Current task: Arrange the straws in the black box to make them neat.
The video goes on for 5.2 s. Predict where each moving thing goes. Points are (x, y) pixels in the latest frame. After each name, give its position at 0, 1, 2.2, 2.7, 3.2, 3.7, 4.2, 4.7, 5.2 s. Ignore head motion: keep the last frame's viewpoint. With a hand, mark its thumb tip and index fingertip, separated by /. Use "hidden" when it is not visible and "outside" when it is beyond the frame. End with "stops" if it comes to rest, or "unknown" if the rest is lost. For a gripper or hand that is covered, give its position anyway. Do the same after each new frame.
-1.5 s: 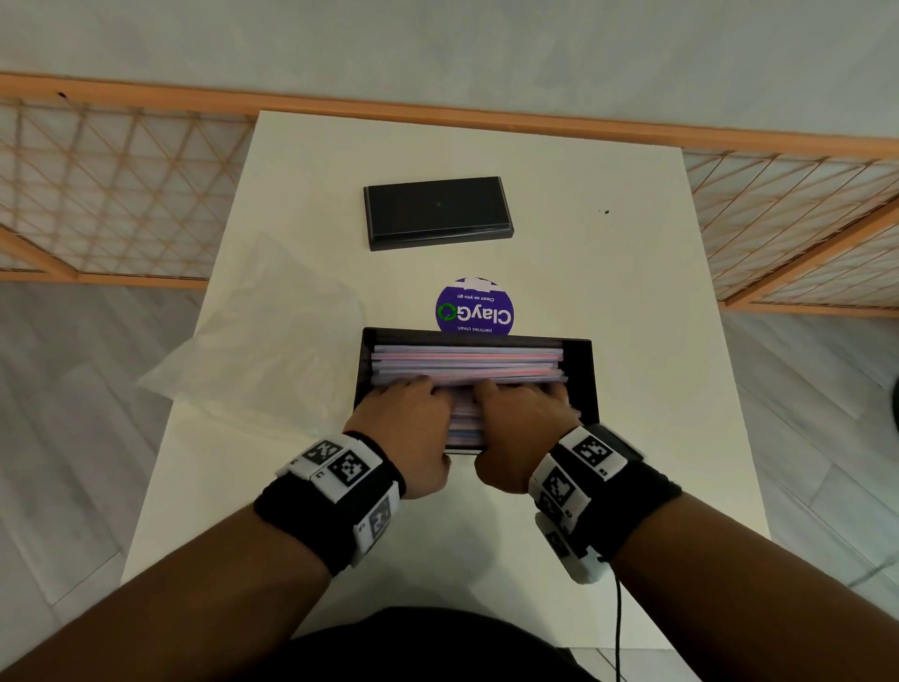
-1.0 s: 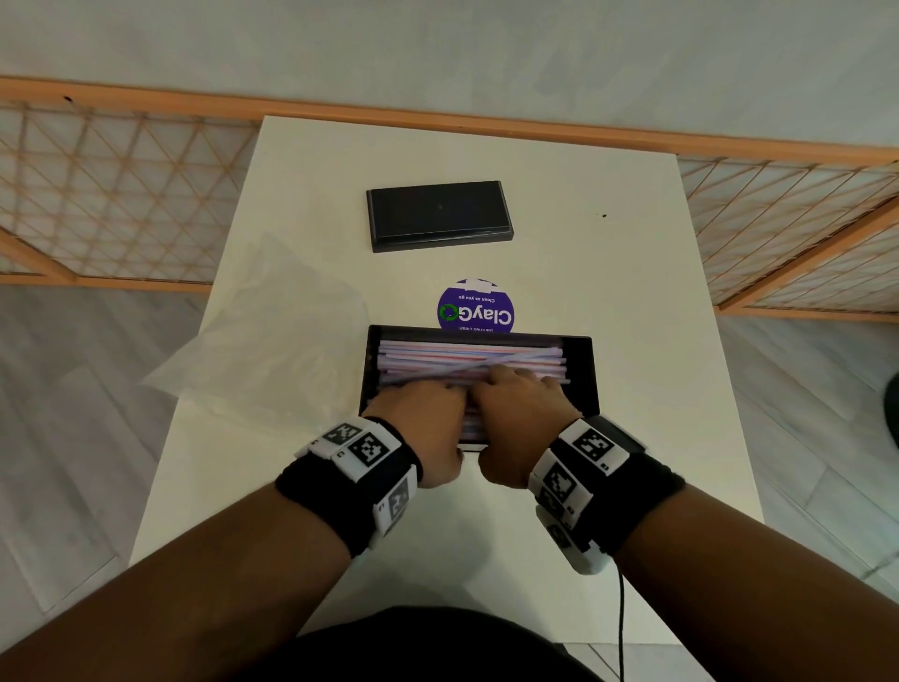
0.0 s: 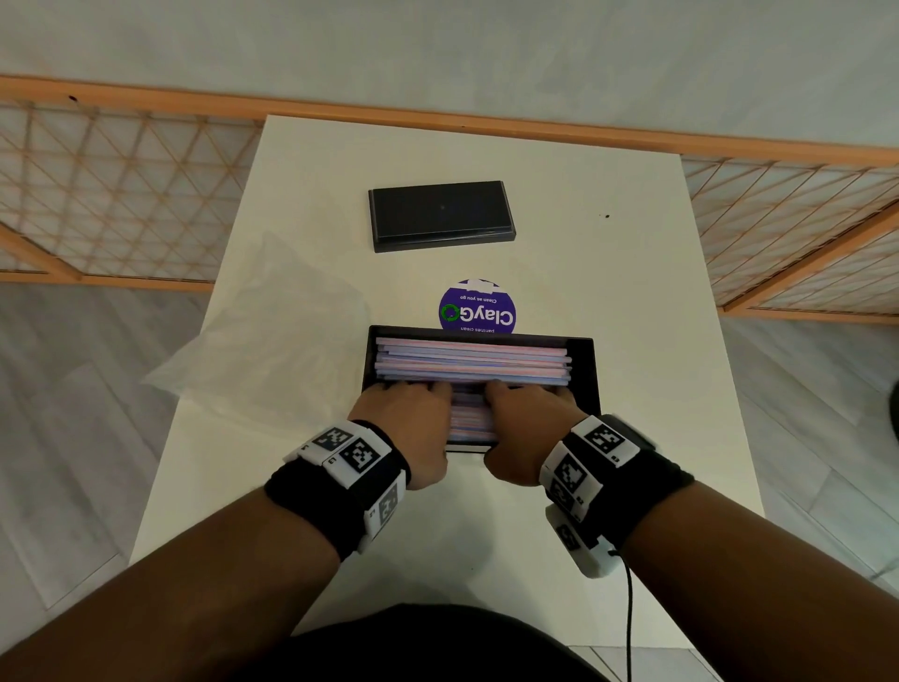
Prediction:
bunch of pink and blue straws: (472, 377) (470, 378) (472, 378) (473, 379) (475, 371) (475, 372) (473, 387) (462, 390) (483, 397)
left hand: (443, 444)/(444, 402) (449, 445)/(451, 411) (444, 446)/(448, 418) (453, 442)/(457, 404) (446, 444)/(449, 409) (447, 441)/(447, 415) (431, 446)/(436, 446) (460, 444)/(445, 315) (398, 252)/(408, 252)
right hand: (493, 445)/(492, 407) (493, 446)/(490, 421) (493, 452)/(487, 424) (500, 450)/(495, 408) (495, 459)/(495, 431) (489, 456)/(485, 419) (506, 456)/(508, 450) (455, 455)/(476, 342) (478, 467)/(483, 363)

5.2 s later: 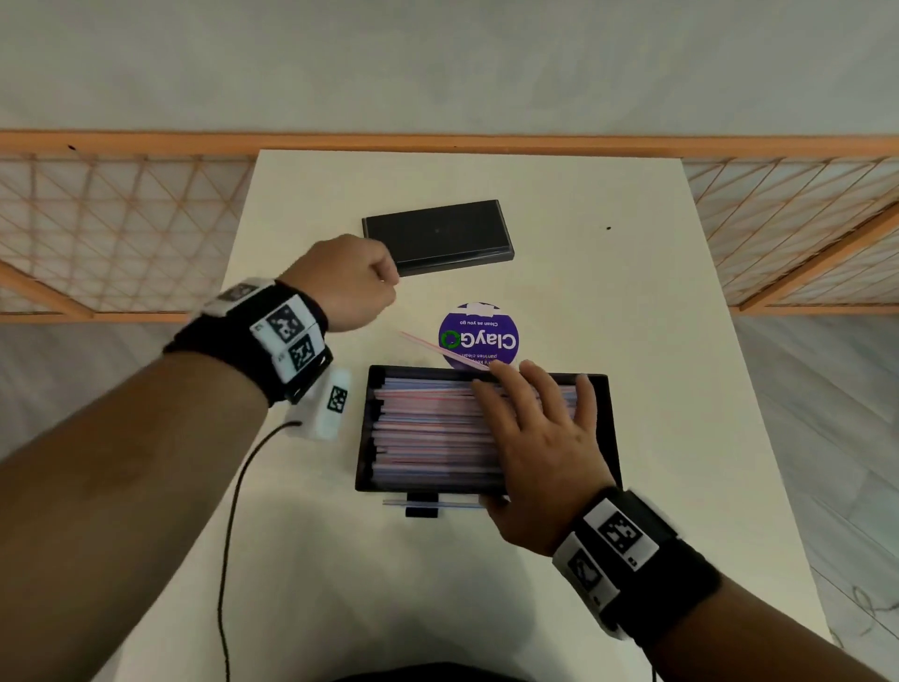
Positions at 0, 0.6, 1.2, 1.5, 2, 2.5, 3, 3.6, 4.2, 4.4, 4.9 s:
bunch of pink and blue straws: (457, 432) (457, 432) (457, 432) (457, 432) (457, 432) (457, 432) (457, 432) (457, 432) (483, 436) (485, 438) (483, 444)
single striped straw: (444, 352) (462, 365) (540, 287) (519, 436) (479, 452) hidden hidden hidden hidden hidden hidden
left hand: (386, 289)/(398, 287) (415, 342)/(418, 351) (444, 289)/(445, 292) (446, 407)/(441, 414) (393, 392)/(383, 400) (347, 422)/(344, 433) (415, 439)/(422, 405) (345, 393)/(389, 372) (395, 404)/(417, 385) (396, 410)/(418, 387) (376, 398)/(384, 381)
right hand: (482, 511)/(482, 398) (483, 504)/(486, 384) (547, 423)/(592, 338) (584, 443)/(601, 436) (509, 536)/(511, 503) (522, 545)/(520, 527) (523, 544)/(517, 539) (549, 535)/(551, 553) (445, 527)/(478, 444) (453, 527)/(481, 474) (575, 442)/(601, 406)

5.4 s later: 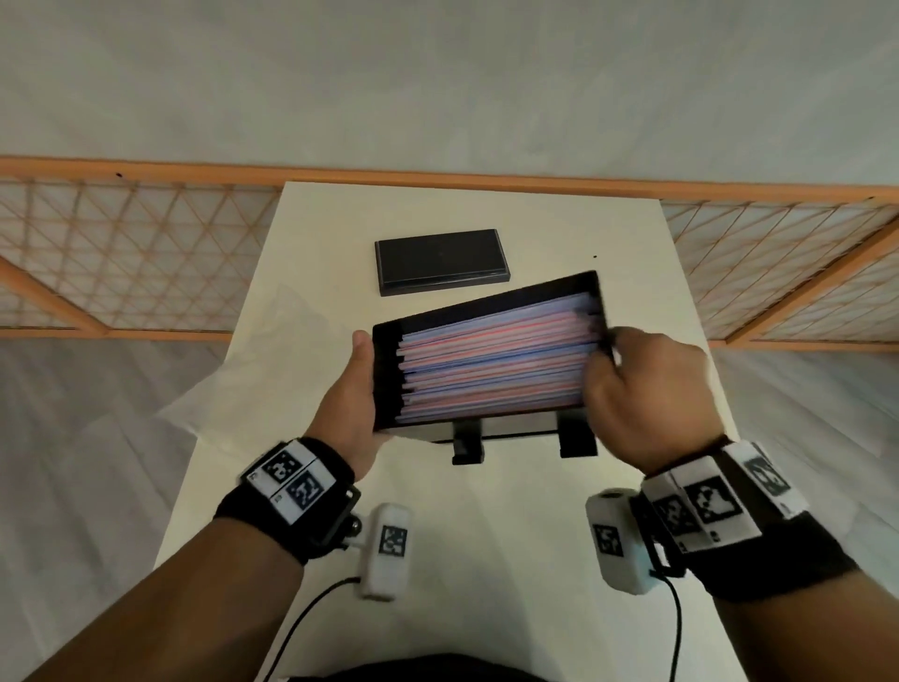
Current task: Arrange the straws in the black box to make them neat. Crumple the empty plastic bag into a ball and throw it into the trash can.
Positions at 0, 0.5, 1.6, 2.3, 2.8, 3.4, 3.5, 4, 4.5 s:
black straw dispenser box: (492, 359) (486, 402) (483, 412) stops
bunch of pink and blue straws: (494, 361) (479, 399) (472, 410) stops
clear plastic bag: (271, 380) (271, 380) (271, 380) (271, 380) (271, 380) (269, 417) (264, 421) (441, 271) (596, 276)
left hand: (363, 329)/(413, 344) (391, 341)/(411, 367) (454, 352)/(455, 401) (464, 365)/(457, 415) (465, 377)/(459, 418) (363, 451)/(302, 422) (352, 465)/(310, 438) (407, 313)/(401, 290) (556, 397)/(558, 246)
right hand: (607, 345)/(616, 374) (583, 405)/(587, 421) (490, 397)/(498, 412) (494, 378)/(488, 384) (494, 380)/(487, 380) (568, 310)/(566, 322) (569, 313)/(565, 324) (491, 348)/(489, 226) (558, 283)/(563, 306)

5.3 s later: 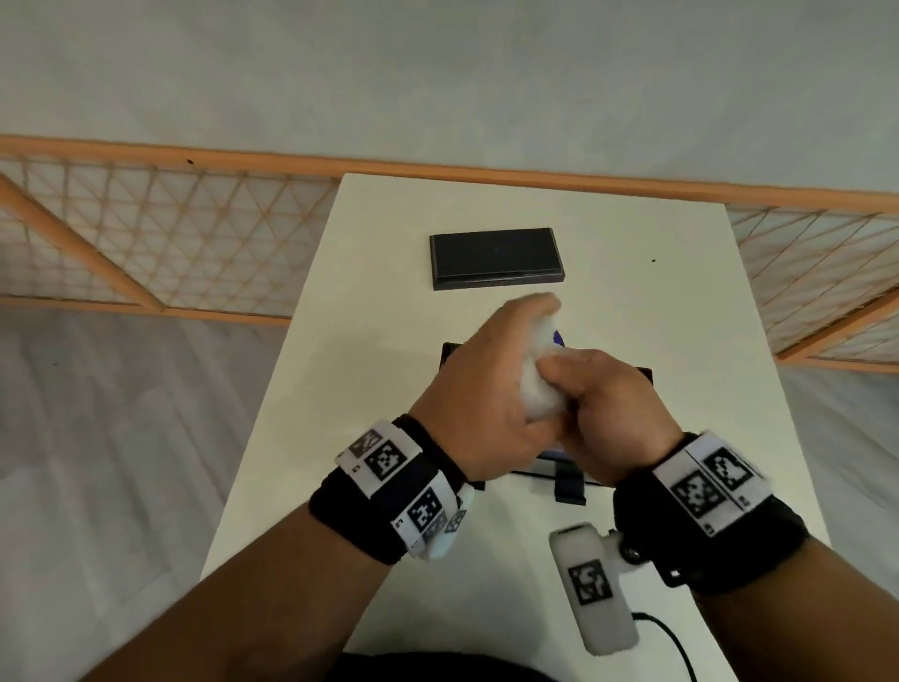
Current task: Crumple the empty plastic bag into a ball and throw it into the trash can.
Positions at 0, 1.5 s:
clear plastic bag: (541, 377) (497, 530)
left hand: (564, 406)/(544, 299) (491, 524)/(519, 495)
right hand: (524, 367)/(505, 380) (504, 496)/(490, 499)

